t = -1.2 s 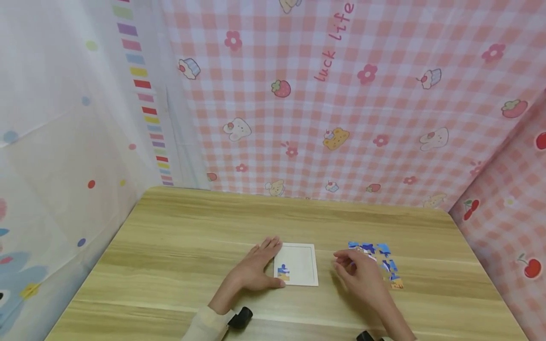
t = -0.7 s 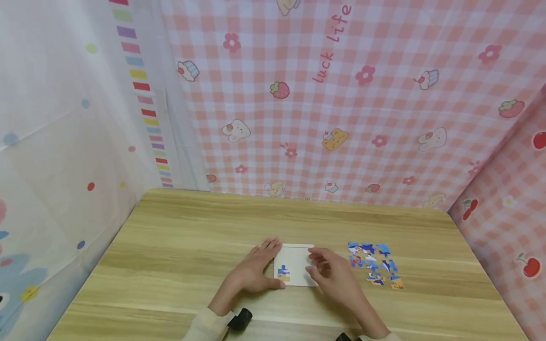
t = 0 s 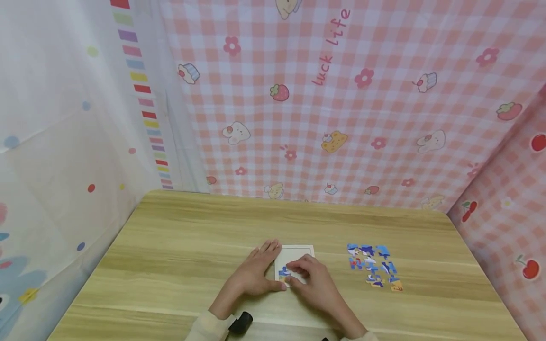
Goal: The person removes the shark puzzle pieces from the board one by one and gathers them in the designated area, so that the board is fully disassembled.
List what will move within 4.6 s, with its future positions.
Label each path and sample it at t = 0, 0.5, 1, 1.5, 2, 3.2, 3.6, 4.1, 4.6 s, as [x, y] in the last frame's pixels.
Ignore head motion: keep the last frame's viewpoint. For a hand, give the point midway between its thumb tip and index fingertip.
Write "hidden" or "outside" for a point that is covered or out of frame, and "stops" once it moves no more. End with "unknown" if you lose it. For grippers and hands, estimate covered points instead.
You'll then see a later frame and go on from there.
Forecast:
blue and yellow puzzle piece: [284, 274] [284, 274] [285, 273] [287, 275] [300, 274] [335, 275] [349, 277] [359, 281] [357, 278]
right hand: [285, 269] [284, 272] [285, 271] [286, 270] [298, 270] [333, 270] [346, 272] [356, 273] [353, 271]

